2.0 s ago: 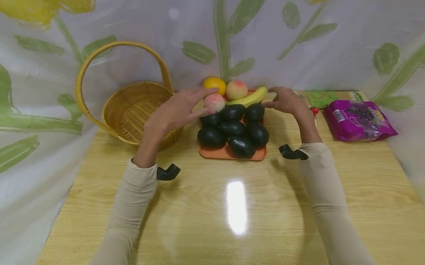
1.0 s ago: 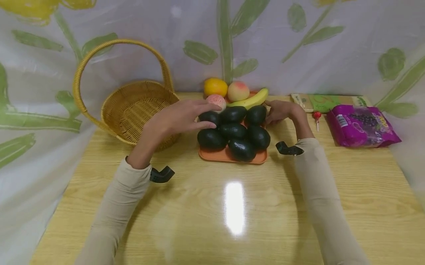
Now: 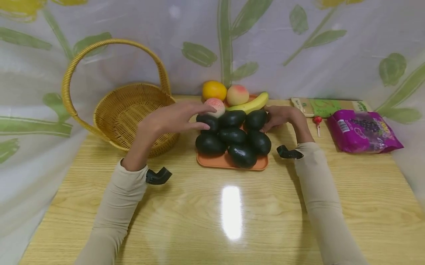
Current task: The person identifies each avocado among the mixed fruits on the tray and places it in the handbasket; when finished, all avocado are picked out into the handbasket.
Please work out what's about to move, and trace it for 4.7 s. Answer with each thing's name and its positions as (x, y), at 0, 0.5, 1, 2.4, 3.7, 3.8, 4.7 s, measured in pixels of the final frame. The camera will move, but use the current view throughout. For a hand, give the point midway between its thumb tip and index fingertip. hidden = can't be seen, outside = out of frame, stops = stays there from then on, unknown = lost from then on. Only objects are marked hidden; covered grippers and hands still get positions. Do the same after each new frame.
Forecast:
dark green avocado: (211, 144) (211, 144) (211, 143) (205, 131) (129, 106) (124, 110) hidden
left hand: (207, 123) (206, 131) (209, 143) (201, 134) (125, 104) (123, 105) unknown

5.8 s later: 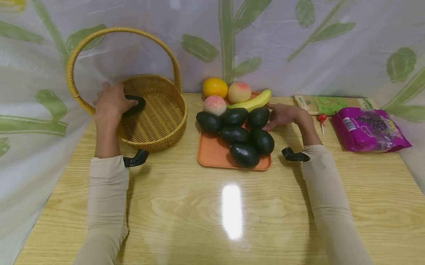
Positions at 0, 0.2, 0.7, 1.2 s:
left hand: (129, 100) (134, 96) (165, 87) (196, 98)

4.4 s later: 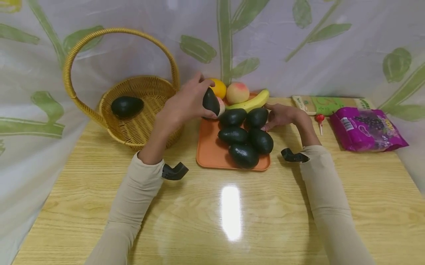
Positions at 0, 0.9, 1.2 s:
dark green avocado: (211, 103) (170, 79) (160, 79)
left hand: (211, 103) (174, 78) (164, 79)

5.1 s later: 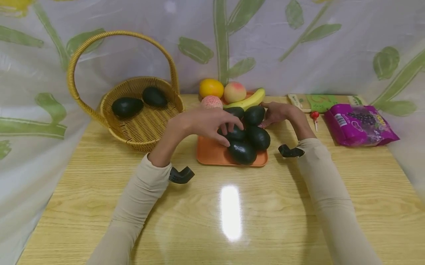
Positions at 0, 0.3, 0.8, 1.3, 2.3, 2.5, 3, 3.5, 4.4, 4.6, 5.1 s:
dark green avocado: (242, 152) (242, 152) (243, 152) (244, 152) (209, 116) (200, 111) (164, 98) (144, 106) (131, 119) stops
left hand: (230, 138) (234, 146) (239, 155) (241, 154) (207, 123) (198, 116) (164, 104) (146, 110) (131, 117) stops

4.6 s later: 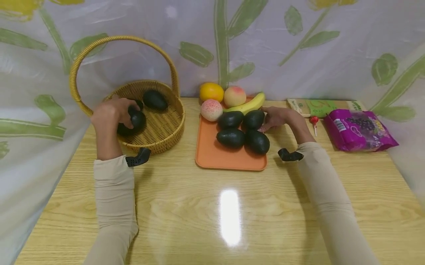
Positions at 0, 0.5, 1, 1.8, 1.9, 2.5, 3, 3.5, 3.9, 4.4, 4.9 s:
left hand: (131, 119) (131, 118) (135, 115) (200, 122) (205, 125) (222, 138) (222, 138) (224, 139) (225, 139) (232, 137) (235, 136)

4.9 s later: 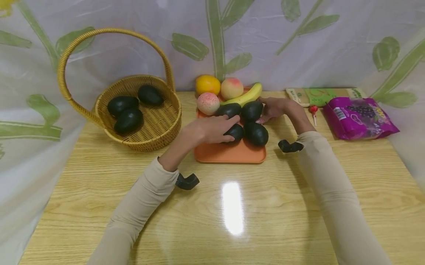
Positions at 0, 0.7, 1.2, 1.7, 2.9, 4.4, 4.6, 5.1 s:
dark green avocado: (232, 133) (236, 125) (206, 88) (162, 77) (158, 105) (156, 107) stops
left hand: (232, 130) (233, 126) (205, 91) (162, 79) (156, 106) (172, 90) (179, 90) (204, 100)

